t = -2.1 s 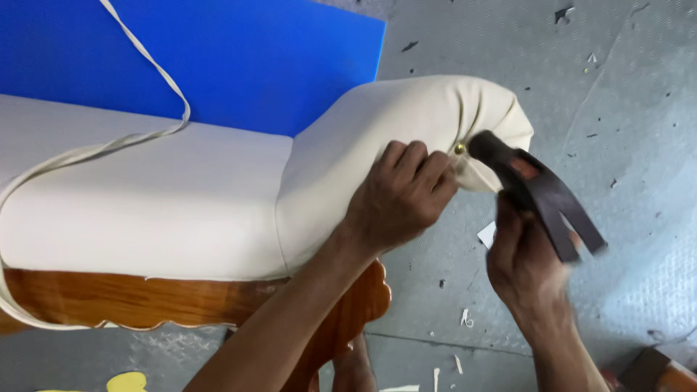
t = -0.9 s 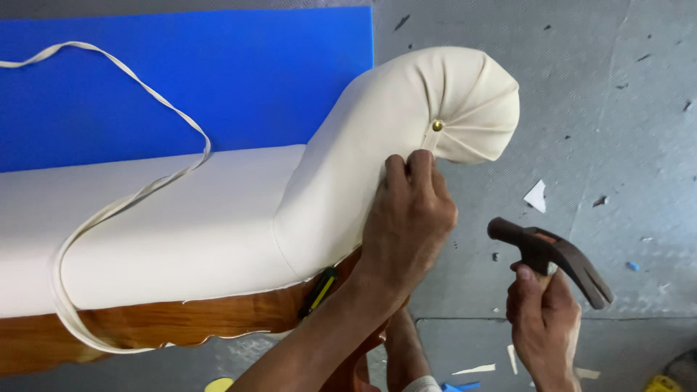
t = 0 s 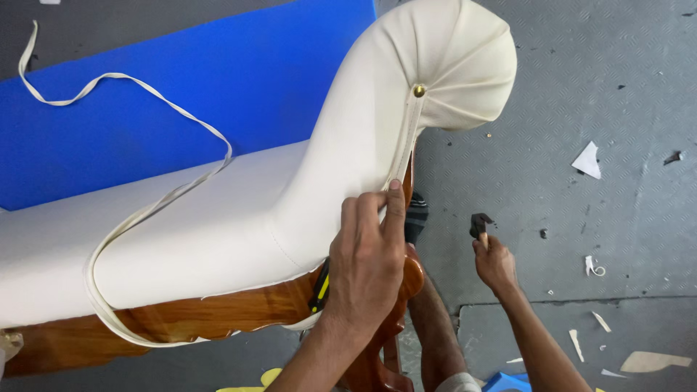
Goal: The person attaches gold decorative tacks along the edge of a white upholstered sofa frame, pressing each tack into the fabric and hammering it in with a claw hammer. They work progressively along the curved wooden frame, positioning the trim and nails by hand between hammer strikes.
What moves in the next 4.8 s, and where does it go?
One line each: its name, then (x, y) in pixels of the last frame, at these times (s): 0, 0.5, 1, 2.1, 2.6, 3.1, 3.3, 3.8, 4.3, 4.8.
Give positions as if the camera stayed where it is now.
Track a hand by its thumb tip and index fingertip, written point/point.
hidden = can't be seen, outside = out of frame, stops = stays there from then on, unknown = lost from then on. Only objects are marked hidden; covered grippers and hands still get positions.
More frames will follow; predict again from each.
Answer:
claw hammer with wooden handle: (482, 235) (467, 230) (466, 206) (451, 220) (470, 223) (512, 201) (494, 203) (497, 187) (488, 185) (486, 75)
long white trim strip: (106, 244) (116, 236) (142, 217) hidden (267, 193) (112, 245) (110, 247) (107, 249) (109, 250) (103, 257)
left hand: (394, 228)/(392, 185) (405, 212)/(402, 166) (391, 199)/(398, 166) unknown
right hand: (471, 233)/(479, 236) (457, 227)/(465, 229) (457, 211)/(473, 194) (442, 223)/(465, 218) (461, 218)/(464, 228) (502, 224)/(484, 223) (478, 215)/(469, 216) (480, 208)/(470, 213) (474, 213)/(464, 223) (482, 108)/(506, 82)

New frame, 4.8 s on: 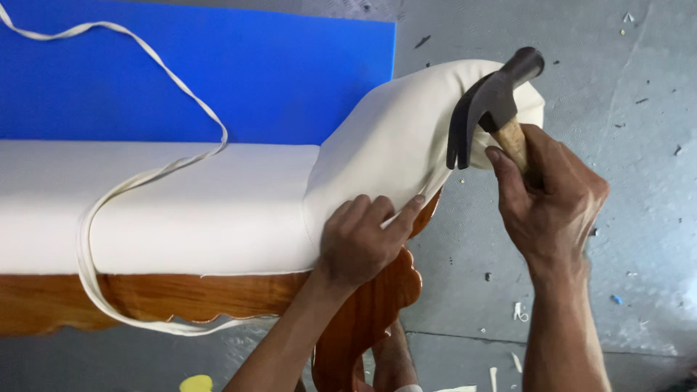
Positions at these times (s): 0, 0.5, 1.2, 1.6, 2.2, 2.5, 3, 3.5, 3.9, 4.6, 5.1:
claw hammer with wooden handle: (505, 128) (274, 230) (57, 233) (54, 243) (15, 260) (22, 274) stops
long white trim strip: (94, 209) (63, 221) (63, 221) (63, 221) (63, 221) (63, 221) (63, 221) (84, 205) (122, 200) (109, 210) (112, 212)
gold decorative tack: hidden hidden hidden hidden hidden outside hidden hidden hidden (460, 182) (484, 162)
left hand: (409, 215)/(417, 198) (362, 332)/(344, 299) outside outside outside outside (213, 349)/(231, 341) (417, 231)/(403, 208) (434, 181)/(417, 166) (455, 177)/(447, 198) (455, 179)/(457, 187)
right hand: (495, 153)/(516, 138) (287, 246)/(279, 219) (58, 257)/(35, 233) (61, 264)/(25, 241) (29, 288)/(6, 263) (20, 358)/outside (197, 377)/(192, 355) (445, 299)/(448, 286) (483, 291)/(480, 278) (473, 181)/(471, 171) (492, 165)/(490, 155)

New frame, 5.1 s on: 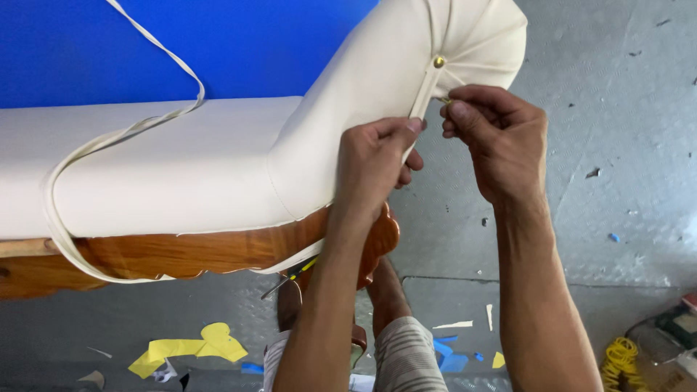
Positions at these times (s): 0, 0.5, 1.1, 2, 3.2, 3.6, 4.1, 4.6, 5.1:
long white trim strip: (53, 177) (60, 178) (65, 170) (89, 151) (65, 159) (48, 181) (100, 165) (116, 168) (67, 178)
gold decorative tack: (446, 101) (439, 101) (440, 110) (448, 111) (446, 111) (443, 109) (431, 109) (431, 109) (445, 112)
left hand: (417, 122)/(423, 132) (425, 122)/(427, 151) (432, 117)/(431, 146) (445, 120)/(444, 141) (445, 124)/(445, 145) (440, 115)/(441, 141) (407, 124)/(411, 132) (404, 126)/(406, 131) (445, 124)/(445, 135)
right hand: (454, 104)/(453, 93) (447, 102)/(447, 93) (452, 102)/(453, 96) (460, 103)/(458, 97) (454, 101)/(454, 99) (450, 100)/(449, 93) (497, 164)/(495, 150) (450, 152)/(452, 135) (456, 104)/(455, 97)

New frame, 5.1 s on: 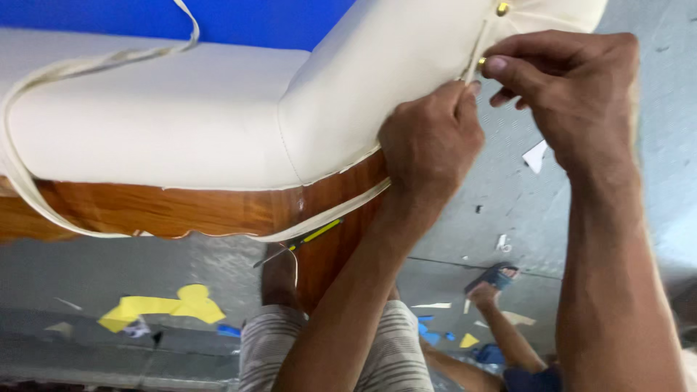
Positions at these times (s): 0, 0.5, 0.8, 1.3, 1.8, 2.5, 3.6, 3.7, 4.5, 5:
long white trim strip: (13, 96) (329, 219) (330, 220) (313, 222) (308, 225) (315, 226) (2, 85) outside (25, 70) (56, 162)
gold decorative tack: (482, 64) (487, 70) (482, 69) (475, 66) (484, 69) (487, 66) (469, 68) (467, 66) (476, 56) (476, 56)
left hand: (474, 84)/(470, 98) (492, 90)/(488, 97) (489, 91)/(488, 96) (476, 90)/(474, 104) (480, 92)/(478, 105) (488, 93)/(485, 107) (466, 91)/(462, 113) (462, 87)/(462, 110) (448, 83)/(445, 105) (469, 80)/(472, 93)
right hand: (494, 57)/(495, 49) (502, 58)/(504, 50) (494, 62)/(496, 54) (483, 60)/(485, 53) (499, 63)/(497, 57) (504, 61)/(503, 56) (483, 65)/(480, 67) (482, 66)/(481, 66) (458, 168)/(460, 152) (267, 97)/(246, 55)

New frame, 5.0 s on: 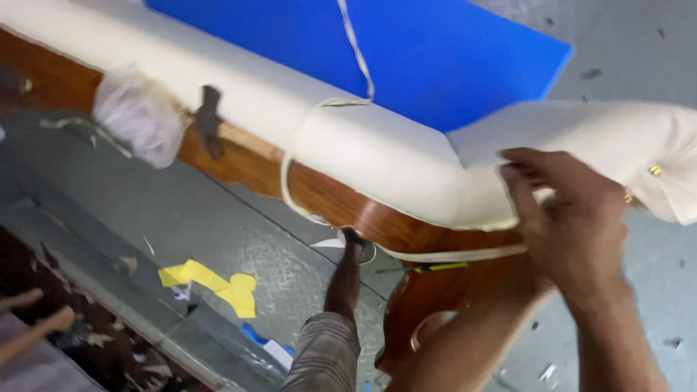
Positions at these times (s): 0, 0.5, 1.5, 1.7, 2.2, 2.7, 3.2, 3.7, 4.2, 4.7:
claw hammer with wooden handle: (231, 133) (232, 129) outside (666, 253) (648, 247) (685, 263) (656, 246) (657, 263) (644, 269) (634, 251)
long white trim strip: (290, 152) (349, 123) (329, 107) (343, 110) stops
left hand: (612, 208)/(608, 218) (491, 143)/(495, 154) (596, 205)/(583, 219) (600, 203)/(583, 221) (600, 203)/(583, 223) (602, 205)/(584, 222) (605, 205)/(588, 223) (598, 208)/(577, 225) (594, 209)/(573, 226) (592, 209)/(573, 225)
right hand: (509, 176)/(510, 152) (250, 170)/(253, 126) (686, 269)/(665, 264) (643, 259)/(631, 255) (624, 259)/(624, 252) (649, 259)/(647, 253) (630, 256)/(622, 256) (621, 258)/(618, 253) (613, 261)/(614, 253) (609, 258)/(609, 253)

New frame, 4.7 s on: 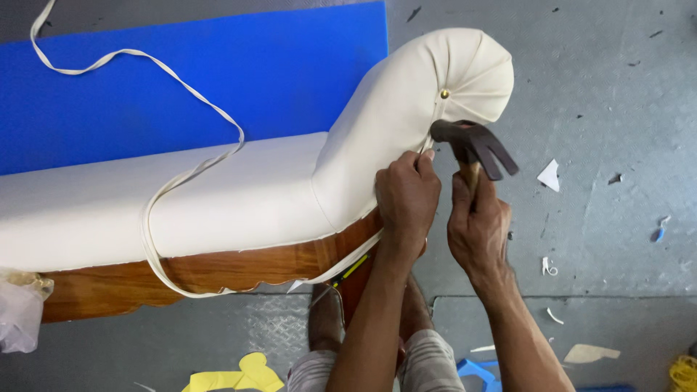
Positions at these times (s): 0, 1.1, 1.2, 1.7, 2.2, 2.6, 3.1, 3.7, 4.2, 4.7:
claw hammer with wooden handle: (469, 169) (445, 229) (443, 227) (434, 239) (423, 235) hidden hidden hidden hidden hidden
long white trim strip: (150, 207) (228, 191) (239, 188) (240, 191) (187, 203) (176, 238) (168, 219) stops
translucent plastic bag of tacks: (20, 310) (20, 310) (20, 310) (20, 310) (20, 310) (20, 310) (41, 267) (26, 274) (46, 267) (50, 283)
left hand: (427, 150)/(426, 169) (405, 179)/(407, 187) (401, 183)/(403, 189) (395, 184)/(393, 204) (397, 189)/(393, 207) (350, 235)/(334, 225) (41, 275)/(38, 271) (36, 281)/(19, 269) (61, 273)/(57, 266) (46, 298)/(42, 288)
right hand: (461, 183)/(463, 176) (440, 235)/(450, 224) (437, 235)/(449, 221) (430, 238)/(440, 230) (436, 228)/(447, 220) (412, 227)/(414, 214) (281, 252)/(276, 242) (252, 284)/(249, 274) (280, 286)/(276, 279) (269, 304)/(259, 296)

